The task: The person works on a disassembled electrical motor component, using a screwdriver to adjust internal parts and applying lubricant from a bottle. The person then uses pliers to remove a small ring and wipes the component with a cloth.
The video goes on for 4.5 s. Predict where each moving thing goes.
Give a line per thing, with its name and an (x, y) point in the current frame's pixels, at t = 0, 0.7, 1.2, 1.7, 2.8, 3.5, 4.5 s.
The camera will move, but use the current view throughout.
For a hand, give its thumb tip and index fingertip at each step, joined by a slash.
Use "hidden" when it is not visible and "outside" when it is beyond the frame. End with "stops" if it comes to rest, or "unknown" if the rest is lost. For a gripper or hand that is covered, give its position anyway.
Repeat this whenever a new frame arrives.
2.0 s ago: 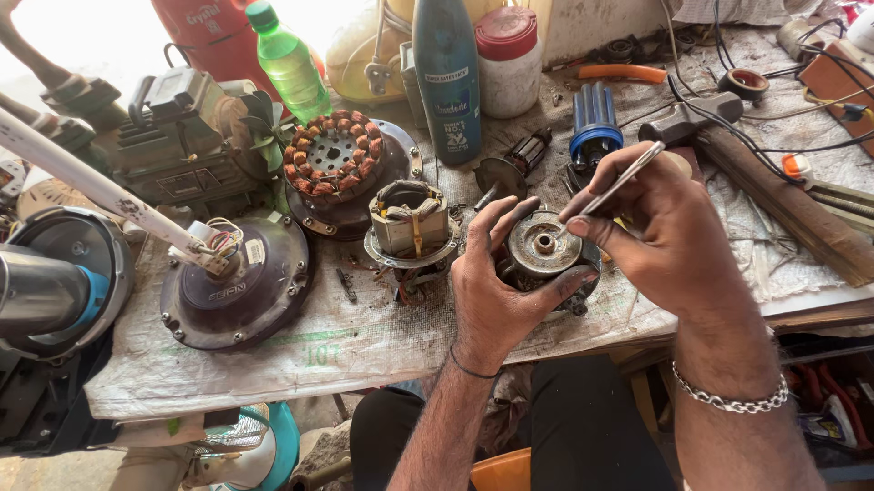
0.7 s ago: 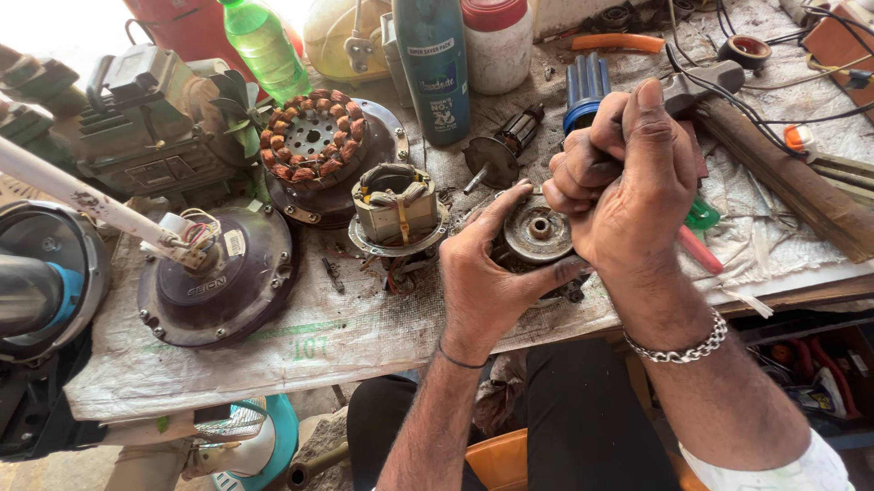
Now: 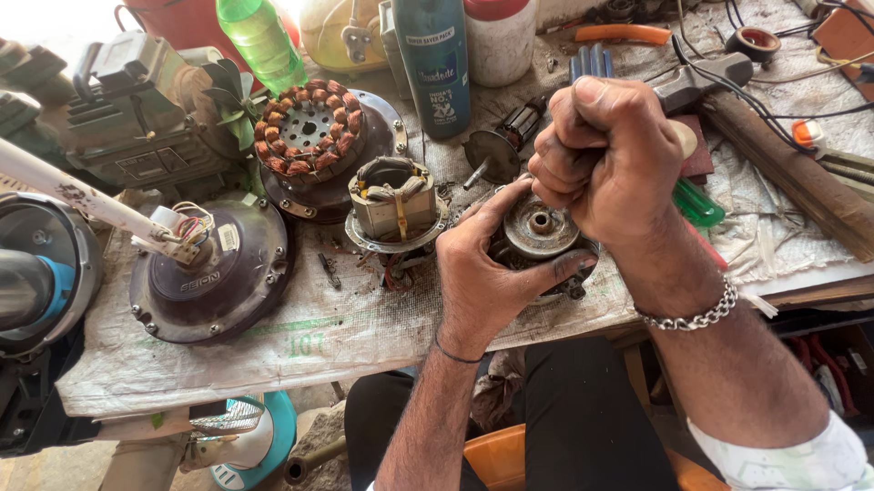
thin steel screwdriver bit: (636, 122) (655, 91) (624, 132) (627, 90) hidden hidden hidden
blue screwdriver handle with bit holder: (591, 64) (591, 64) (591, 64) (591, 64) (584, 92) (616, 74) (625, 73)
right hand: (597, 88)/(607, 148) (698, 25)/(655, 69) (601, 99)/(615, 73) (639, 73)/(636, 64) (598, 128)/(589, 120) (580, 116)/(606, 89) (619, 77)/(622, 74)

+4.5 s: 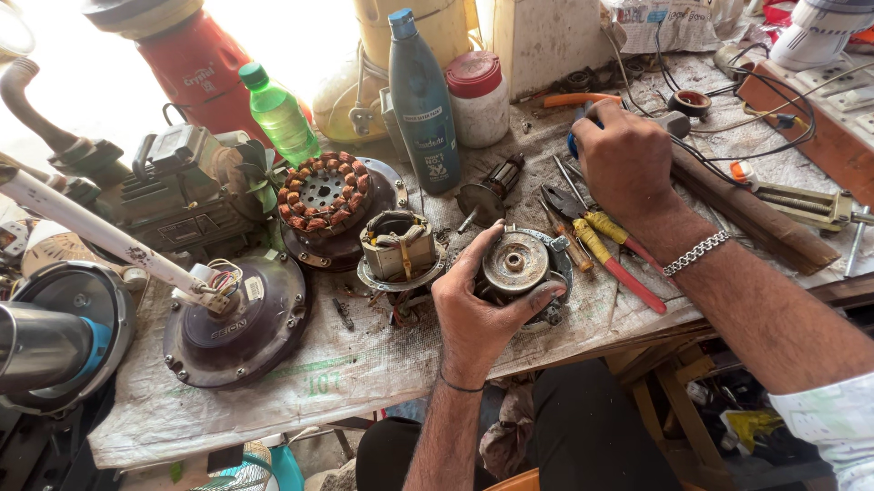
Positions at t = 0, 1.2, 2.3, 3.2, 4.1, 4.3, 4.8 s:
round metal motor housing: (516, 267) (519, 266) (522, 267) (525, 264) (527, 258) (530, 262) (533, 256)
flat-tip steel screwdriver bit: (569, 181) (553, 225) (570, 202) (583, 219) (588, 213) (596, 217) (589, 214)
blue screwdriver handle with bit holder: (580, 136) (561, 160) stops
left hand: (561, 289)/(499, 225) (562, 290)/(501, 225) (565, 290)/(504, 224) (568, 286)/(510, 222) (567, 281)/(506, 222) (576, 279)/(511, 221) (566, 259)/(499, 223)
right hand: (580, 137)/(582, 135) (582, 234)/(581, 217) (537, 226)/(550, 222) (542, 230)/(554, 227) (546, 227)/(556, 228) (553, 228)/(558, 230) (547, 225)/(557, 226)

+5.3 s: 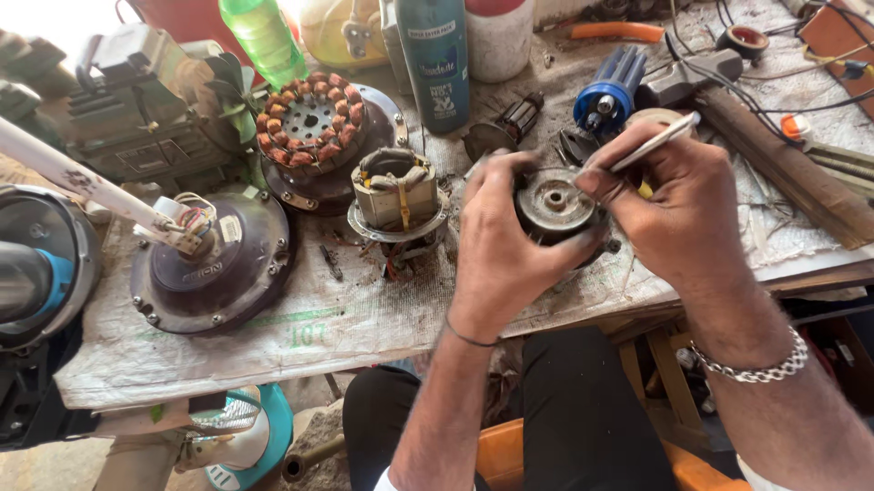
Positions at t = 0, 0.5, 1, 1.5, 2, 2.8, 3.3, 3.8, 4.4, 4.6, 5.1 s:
flat-tip steel screwdriver bit: (642, 150) (636, 157) (639, 143) (602, 153) (619, 156) (609, 171) (626, 174) (608, 184) (628, 182) (624, 171) (642, 172)
left hand: (602, 234)/(534, 165) (595, 221)/(525, 170) (596, 239)/(525, 170) (600, 231)/(528, 172) (604, 225)/(523, 174) (614, 223)/(507, 179) (607, 224)/(531, 155) (592, 217)/(519, 164) (584, 230)/(517, 177) stops
right hand: (580, 176)/(598, 181) (579, 175)/(596, 182) (578, 173)/(598, 154) (565, 179)/(602, 108) (590, 165)/(644, 122) (574, 162)/(642, 125) (597, 170)/(673, 128) (575, 183)/(639, 137) (617, 181)/(673, 148) (608, 175)/(673, 133) (592, 190)/(666, 116)

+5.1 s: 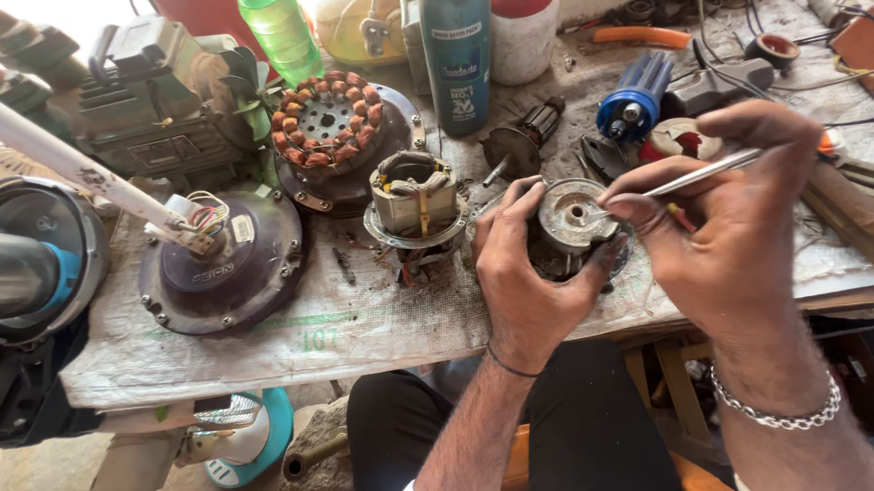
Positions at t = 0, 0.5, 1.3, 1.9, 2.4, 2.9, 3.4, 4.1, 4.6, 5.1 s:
round metal motor housing: (575, 222) (567, 219) (571, 223) (571, 222) (565, 220) (568, 223) (571, 223) (570, 220) (572, 230) (572, 246)
flat-tip steel screwdriver bit: (676, 184) (634, 210) (661, 204) (671, 192) (659, 186) (658, 198) (669, 195) (662, 180) (601, 229) (598, 257)
left hand: (610, 247)/(538, 186) (602, 247)/(536, 185) (616, 250)/(537, 188) (607, 250)/(535, 187) (606, 248)/(529, 185) (605, 250)/(532, 186) (612, 248)/(535, 186) (612, 246)/(534, 185) (609, 256)/(553, 187) (616, 262)/(560, 217)
right hand: (620, 200)/(706, 127) (601, 205)/(661, 177) (639, 203)/(704, 179) (653, 202)/(703, 164) (630, 200)/(681, 169) (623, 203)/(670, 189) (632, 200)/(699, 161) (633, 191)/(675, 163) (637, 247)/(618, 226) (620, 274)/(601, 255)

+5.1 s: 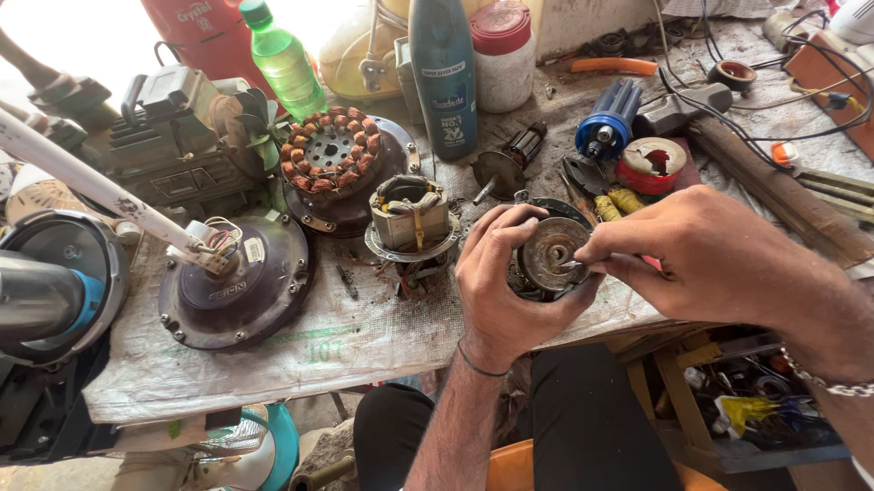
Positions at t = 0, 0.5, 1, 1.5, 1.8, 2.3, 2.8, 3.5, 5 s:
round metal motor housing: (553, 255) (549, 255) (552, 255) (550, 252) (537, 250) (548, 252) (542, 249) (555, 250) (550, 226)
flat-tip steel screwdriver bit: (576, 265) (566, 268) (583, 269) (579, 264) (553, 256) (564, 263) (563, 259) (584, 255) hidden
left hand: (593, 269)/(540, 230) (586, 269)/(534, 230) (588, 268)/(535, 231) (584, 267)/(528, 228) (575, 253)/(514, 228) (585, 256)/(525, 233) (572, 254)/(517, 232) (583, 293)/(527, 212) (577, 246)/(520, 225)
right hand: (596, 279)/(579, 262) (605, 275)/(578, 271) (612, 285)/(602, 273) (601, 280)/(589, 273) (565, 269)/(567, 260) (592, 274)/(603, 280) (589, 276)/(600, 277) (601, 268)/(598, 251) (578, 253)/(584, 253)

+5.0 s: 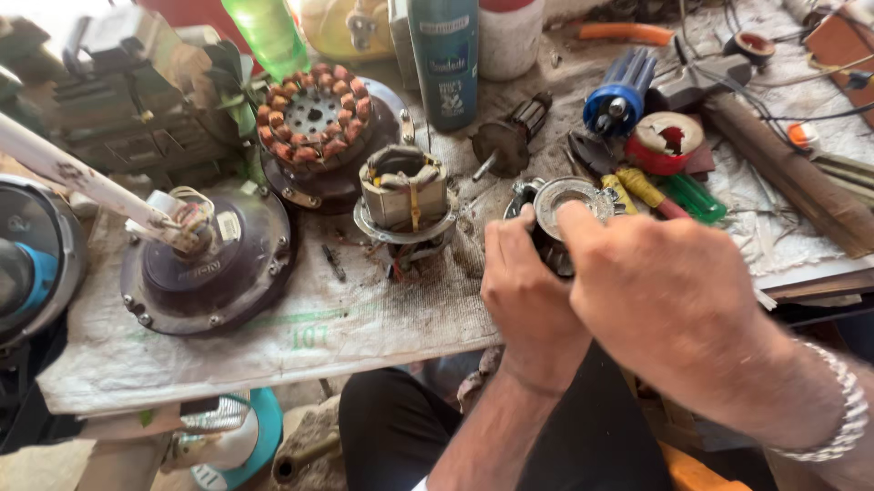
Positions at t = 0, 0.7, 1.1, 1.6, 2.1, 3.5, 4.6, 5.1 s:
round metal motor housing: (563, 211) (570, 225) (569, 210) (576, 223) (573, 219) (569, 213) (573, 228) (573, 222)
flat-tip steel screwdriver bit: hidden (583, 231) (575, 215) (594, 227) (584, 222) hidden (577, 236) (576, 226)
left hand: (592, 235)/(529, 210) (609, 251)/(541, 201) (614, 234)/(533, 186) (626, 248)/(579, 167) (614, 230)/(548, 175) (599, 224)/(537, 178) (612, 265)/(551, 193) (600, 252)/(545, 195)
right hand: (593, 243)/(599, 243) (615, 237)/(613, 241) (617, 234)/(628, 224) (619, 230)/(617, 236) (605, 223)/(616, 238) (617, 242)/(631, 230) (642, 261)/(613, 238) (629, 291)/(630, 258)

